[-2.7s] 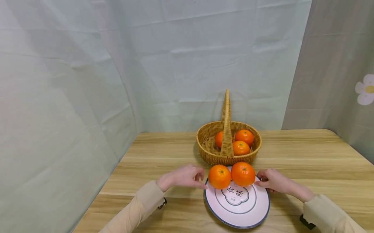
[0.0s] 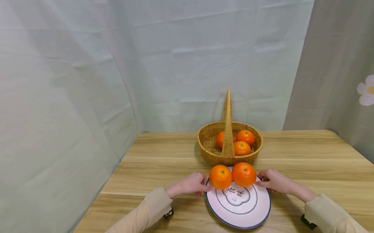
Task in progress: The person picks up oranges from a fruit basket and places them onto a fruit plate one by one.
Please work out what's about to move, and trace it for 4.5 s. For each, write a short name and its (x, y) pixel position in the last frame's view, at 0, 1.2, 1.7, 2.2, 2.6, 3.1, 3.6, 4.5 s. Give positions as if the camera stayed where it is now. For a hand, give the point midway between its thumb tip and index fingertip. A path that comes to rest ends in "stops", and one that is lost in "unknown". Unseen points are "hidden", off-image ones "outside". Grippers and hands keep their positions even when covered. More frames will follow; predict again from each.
right hand: (251, 185) (255, 183) (256, 178) (257, 173) (259, 165) (258, 163) (257, 159) (253, 155)

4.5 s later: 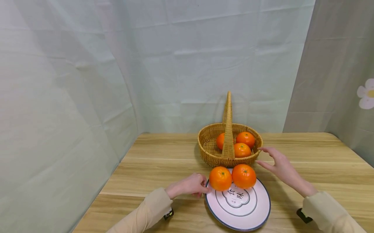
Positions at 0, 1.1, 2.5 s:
right hand: (253, 157) (245, 150) (237, 144)

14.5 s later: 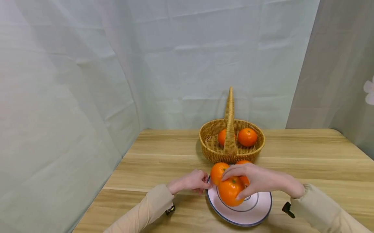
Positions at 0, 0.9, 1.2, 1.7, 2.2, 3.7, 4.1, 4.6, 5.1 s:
orange: (231, 191) (229, 199) stops
right hand: (224, 192) (221, 200) (221, 202) (220, 202) (221, 202) (222, 192) (223, 188) (226, 183) (230, 179)

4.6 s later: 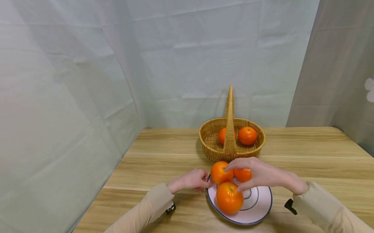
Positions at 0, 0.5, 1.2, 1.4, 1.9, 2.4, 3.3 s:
right hand: (226, 182) (230, 178) (235, 167) (237, 163) (240, 156) (241, 147) (240, 136)

